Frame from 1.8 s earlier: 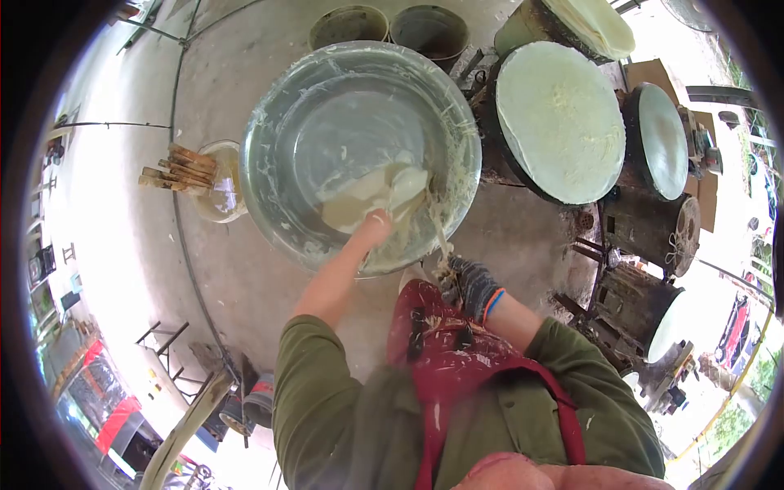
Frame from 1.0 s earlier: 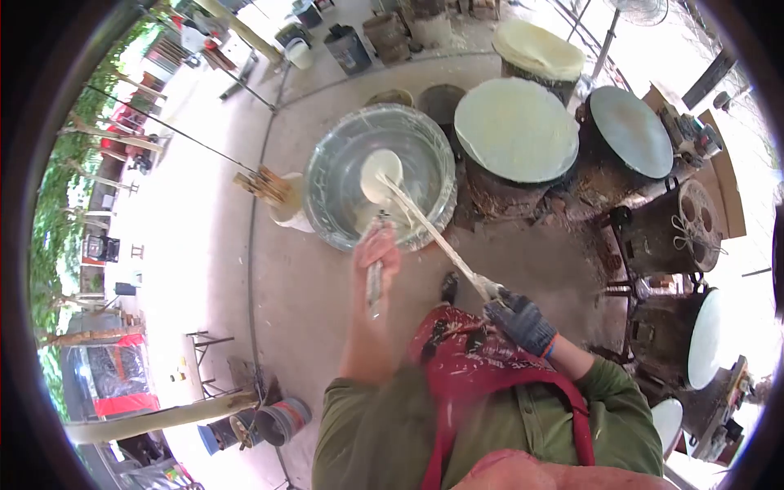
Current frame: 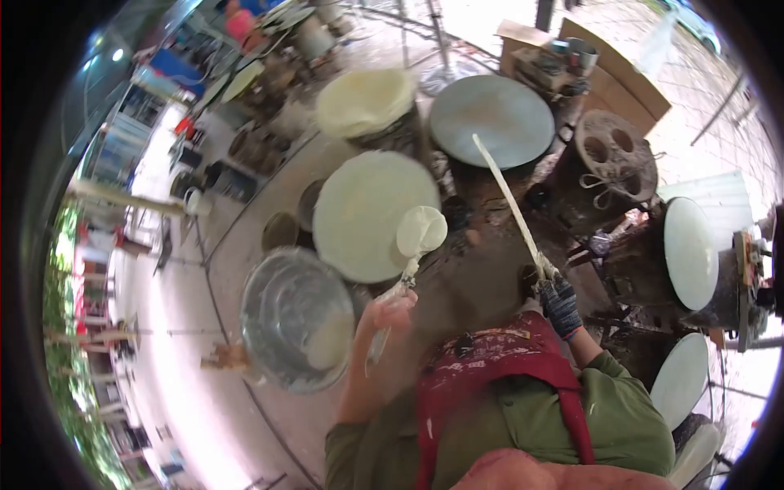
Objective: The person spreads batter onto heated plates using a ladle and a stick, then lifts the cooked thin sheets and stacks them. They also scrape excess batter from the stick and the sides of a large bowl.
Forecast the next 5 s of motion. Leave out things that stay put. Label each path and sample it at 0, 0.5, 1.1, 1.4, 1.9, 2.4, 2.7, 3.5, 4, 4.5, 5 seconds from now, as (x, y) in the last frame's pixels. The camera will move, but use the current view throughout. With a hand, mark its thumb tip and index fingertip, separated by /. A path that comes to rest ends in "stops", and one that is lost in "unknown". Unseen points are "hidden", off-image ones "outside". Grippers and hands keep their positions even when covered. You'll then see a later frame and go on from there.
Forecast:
batter-coated metal ladle: (412, 262) (518, 76) (433, 63) (427, 96) (405, 127) (423, 141) (427, 147) (436, 121) (477, 166) (383, 178) (398, 185)
long flat spreading stick: (514, 211) (561, 115) (513, 94) (497, 93) (519, 88) (488, 89) (495, 81) (484, 86) (516, 111) (484, 137) (516, 130)
left hand: (394, 289)/(409, 295) (523, 89)/(526, 99) (452, 81)/(445, 82) (440, 121)/(442, 125) (432, 158)/(431, 162) (449, 159)/(450, 167) (452, 170)/(452, 175) (446, 139)/(441, 144) (474, 191)/(467, 195) (399, 211)/(400, 212) (423, 217)/(424, 218)
right hand: (543, 285)/(541, 274) (580, 157)/(577, 153) (530, 121)/(533, 127) (524, 120)/(527, 125) (534, 112)/(535, 110) (525, 103)/(524, 108) (524, 95)/(524, 100) (521, 92)/(520, 96) (549, 135)/(540, 141) (490, 174)/(491, 177) (531, 165)/(534, 166)

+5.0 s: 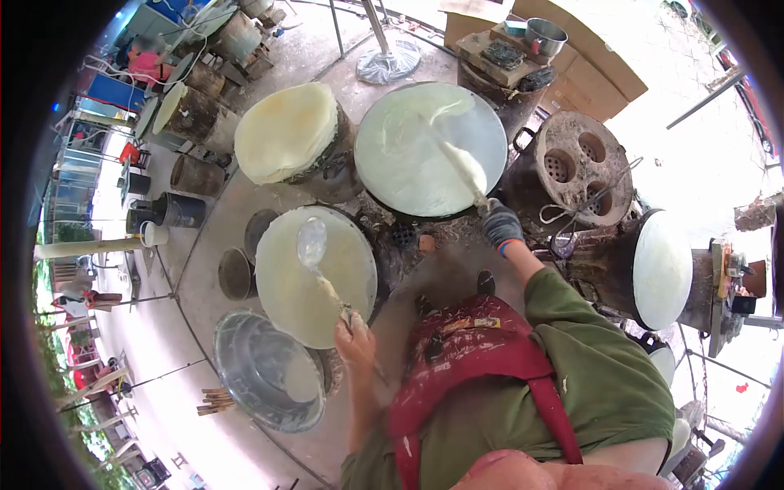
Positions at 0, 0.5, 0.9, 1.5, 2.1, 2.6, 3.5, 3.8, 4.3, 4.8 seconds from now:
batter-coated metal ladle: (323, 282) (370, 269) (375, 269) (394, 251) (413, 142) (433, 169) (263, 366) (257, 428) (260, 447) (252, 451)
long flat spreading stick: (461, 167) (479, 149) (465, 118) (489, 151) (472, 144) (477, 170) (471, 173) (334, 230) (253, 240) (225, 294)
thin round cooked sheet: (314, 278) (314, 278) (314, 278) (314, 278) (314, 278) (314, 278) (314, 278) (314, 278) (316, 278) (290, 305)
left hand: (355, 317)/(357, 313) (406, 303)/(406, 302) (409, 299)/(411, 301) (426, 283)/(429, 284) (426, 167)/(426, 179) (446, 174)/(448, 177) (276, 392)/(283, 387) (270, 443)/(271, 438) (279, 470)/(274, 468) (266, 470)/(265, 463)
right hand: (479, 213)/(482, 210) (506, 195)/(506, 187) (506, 147)/(512, 148) (516, 196)/(511, 198) (518, 182)/(516, 180) (493, 206)/(488, 214) (504, 221)/(500, 209) (391, 253)/(393, 240) (293, 222)/(284, 205) (265, 268)/(254, 254)

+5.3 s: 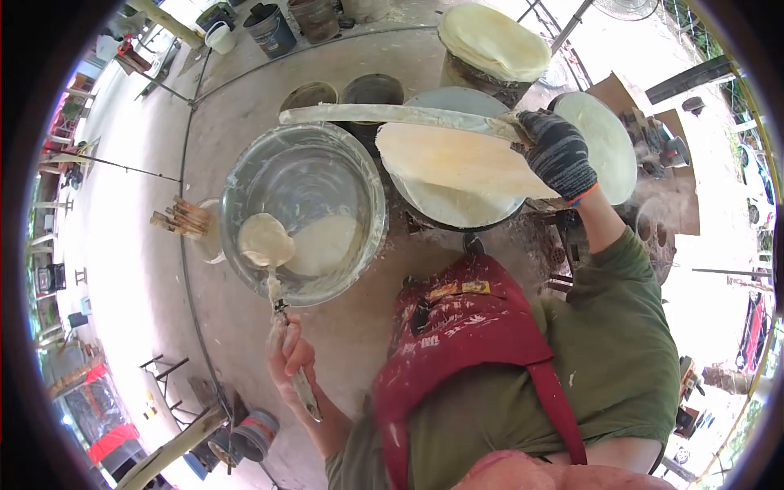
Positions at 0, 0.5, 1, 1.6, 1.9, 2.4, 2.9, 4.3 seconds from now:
batter-coated metal ladle: (274, 289) (299, 254) (372, 162) (406, 106) (317, 120) (458, 225) (570, 411) (609, 478)
long flat spreading stick: (398, 115) (441, 3) outside (466, 49) (518, 68) (549, 286) (528, 454) outside
thin round cooked sheet: (463, 169) (489, 127) outside (487, 39) (498, 46) (498, 46) (498, 46) hidden
thin round cooked sheet: hidden hidden hidden hidden hidden (505, 482) (505, 482) outside
left hand: (276, 326)/(290, 316) (297, 294)/(311, 286) (370, 210)/(390, 194) (394, 151)/(417, 130) (307, 163)/(327, 155) (423, 229)/(428, 250) (552, 413)/(544, 411) (618, 469)/(609, 475)
right hand: (521, 139)/(518, 116) (543, 61)/(537, 41) outside (513, 61)/(512, 47) (529, 98)/(537, 89) (521, 340)/(536, 333) (488, 459)/(495, 467) outside

